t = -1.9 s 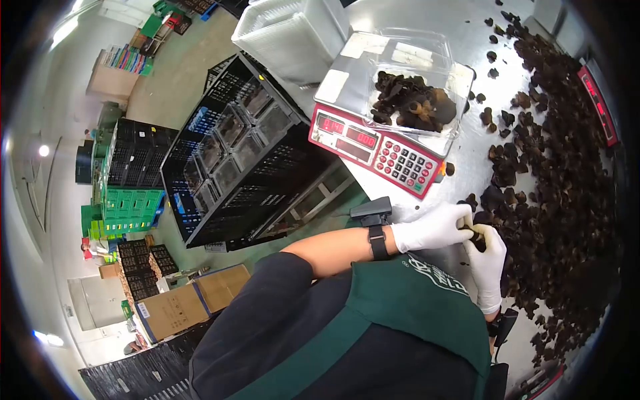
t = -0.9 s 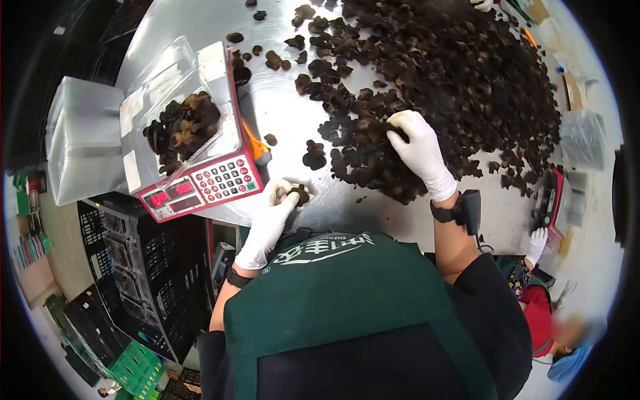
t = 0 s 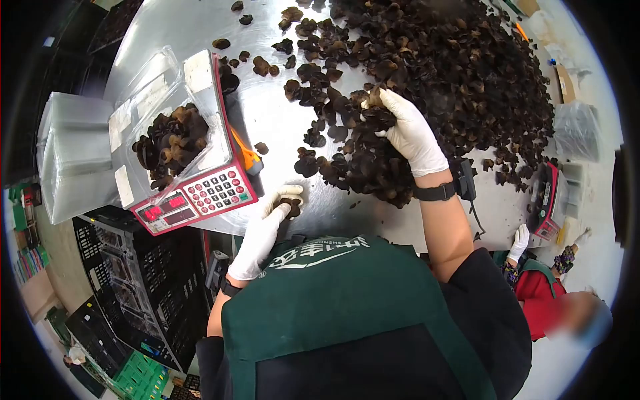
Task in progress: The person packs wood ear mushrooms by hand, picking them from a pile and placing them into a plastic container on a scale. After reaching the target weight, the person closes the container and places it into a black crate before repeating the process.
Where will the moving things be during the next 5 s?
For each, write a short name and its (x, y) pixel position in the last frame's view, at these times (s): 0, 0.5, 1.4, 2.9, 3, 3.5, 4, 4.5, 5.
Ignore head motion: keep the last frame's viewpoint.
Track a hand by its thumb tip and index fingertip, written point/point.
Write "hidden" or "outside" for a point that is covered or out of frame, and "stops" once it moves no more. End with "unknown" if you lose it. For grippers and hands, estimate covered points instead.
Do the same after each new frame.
clear plastic clamshell container: (168, 135) (168, 135) (168, 135) (180, 117) (177, 117) (181, 134) (185, 123) (233, 201) (118, 255)
wood ear mushroom piece: (291, 207) (292, 169) (142, 193) hidden hidden hidden hidden hidden hidden
handful of wood ear mushrooms: (376, 115) (316, 147) (143, 184) hidden hidden hidden hidden hidden hidden
left hand: (288, 204)/(299, 192) (312, 173)/(300, 144) (157, 180)/(128, 172) (122, 113)/(109, 112) (116, 117)/(107, 111) (141, 211)/(138, 189) (144, 193)/(132, 171) (159, 270)/(130, 240) (108, 287)/(109, 274)
right hand: (382, 91)/(368, 97) (323, 132)/(314, 137) (201, 131)/(183, 100) (146, 155)/(136, 151) (155, 160)/(143, 157) (213, 121)/(209, 108) (201, 122)/(202, 114) (230, 199)/(212, 182) outside

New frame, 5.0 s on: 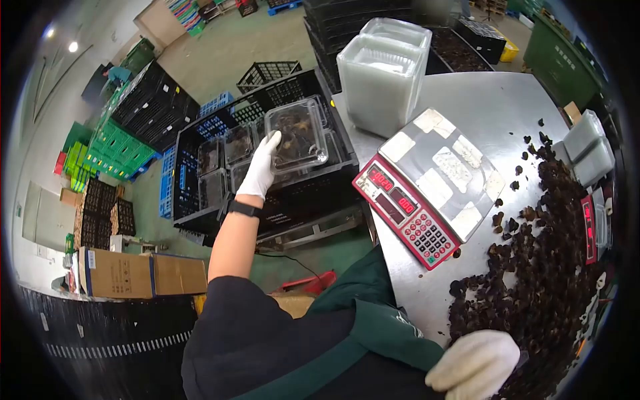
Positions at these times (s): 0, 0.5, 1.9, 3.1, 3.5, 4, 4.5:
clear plastic clamshell container: (296, 136) (308, 100) hidden hidden hidden hidden hidden
clear plastic clamshell container: hidden hidden (481, 195) (491, 216) stops
wood ear mushroom piece: hidden hidden hidden (480, 333) (452, 341) hidden hidden
left hand: (278, 133)/(283, 130) (298, 91)/(281, 80) (449, 223)/(465, 214) (475, 328)/(481, 321) (454, 333)/(454, 332) (441, 313)/(441, 314) (439, 314)/(440, 315)
right hand: (464, 399)/(450, 393) outside (504, 339)/(518, 331) (476, 335)/(495, 329) (453, 347)/(470, 337) (457, 357)/(480, 352) (457, 332)/(487, 318)

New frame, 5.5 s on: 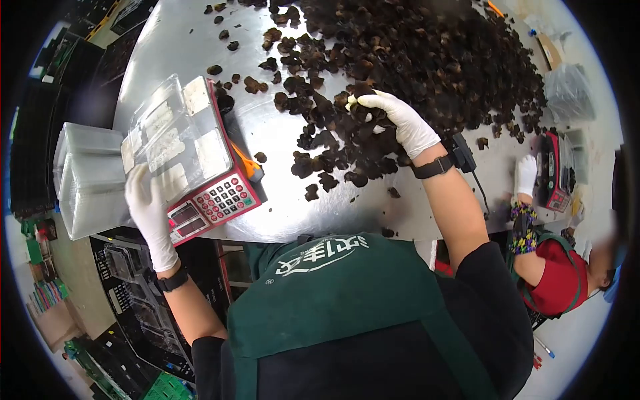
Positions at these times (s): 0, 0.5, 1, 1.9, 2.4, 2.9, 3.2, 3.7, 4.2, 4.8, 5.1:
clear plastic clamshell container: (172, 140) (176, 151) (176, 145) (183, 142) (183, 144) (185, 143) (180, 141) (188, 138) stops
handful of wood ear mushrooms: (368, 125) (190, 113) (189, 158) (189, 158) (189, 158) (189, 158) hidden hidden hidden hidden hidden
handful of wood ear mushrooms: hidden hidden hidden (331, 131) (349, 109) (205, 102) (170, 161) (172, 161) hidden hidden hidden
handful of wood ear mushrooms: hidden hidden hidden hidden hidden hidden hidden hidden hidden (354, 135) (280, 108)
left hand: (152, 179)/(144, 164) (175, 181)/(152, 160) (172, 191)/(140, 163) (174, 185)/(149, 158) (174, 185)/(151, 158) (164, 189)/(141, 166) (167, 189)/(138, 161) (142, 191)/(115, 173) (193, 161)/(187, 151) (177, 174)/(179, 155) (181, 187)/(173, 163)
right hand: (359, 100)/(348, 101) (151, 96)/(149, 109) (163, 120)/(164, 112) (342, 139)/(332, 119) (349, 82)/(339, 85) (197, 75)/(185, 85) (174, 167)/(160, 150) (327, 111)/(320, 77) (372, 142)/(373, 135) (355, 104)/(339, 105) (276, 79)/(263, 90)

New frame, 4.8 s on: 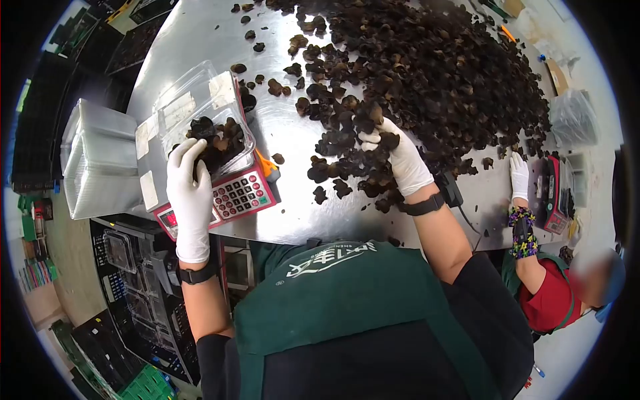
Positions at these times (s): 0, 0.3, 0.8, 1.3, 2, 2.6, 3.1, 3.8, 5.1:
handful of wood ear mushrooms: (374, 145) (311, 111) (187, 122) (211, 142) (193, 147) (193, 147) hidden hidden hidden
wood ear mushroom piece: hidden hidden hidden hidden hidden hidden (318, 137) (311, 139) (263, 134)
left hand: (198, 163)/(204, 144) (202, 177)/(199, 150) (206, 132)/(192, 110) (187, 152)/(191, 141) (152, 166)/(145, 150) (144, 136)/(140, 129) (212, 134)/(199, 105) (202, 159)/(194, 131) (171, 137)/(173, 130)
right hand: (378, 116)/(363, 115) (310, 83)/(296, 92) (170, 103)/(170, 110) (187, 127)/(182, 125) (270, 104)/(260, 98) (285, 119)/(281, 114) (321, 139)/(312, 125) (316, 127)/(306, 126) (267, 130)/(263, 129)

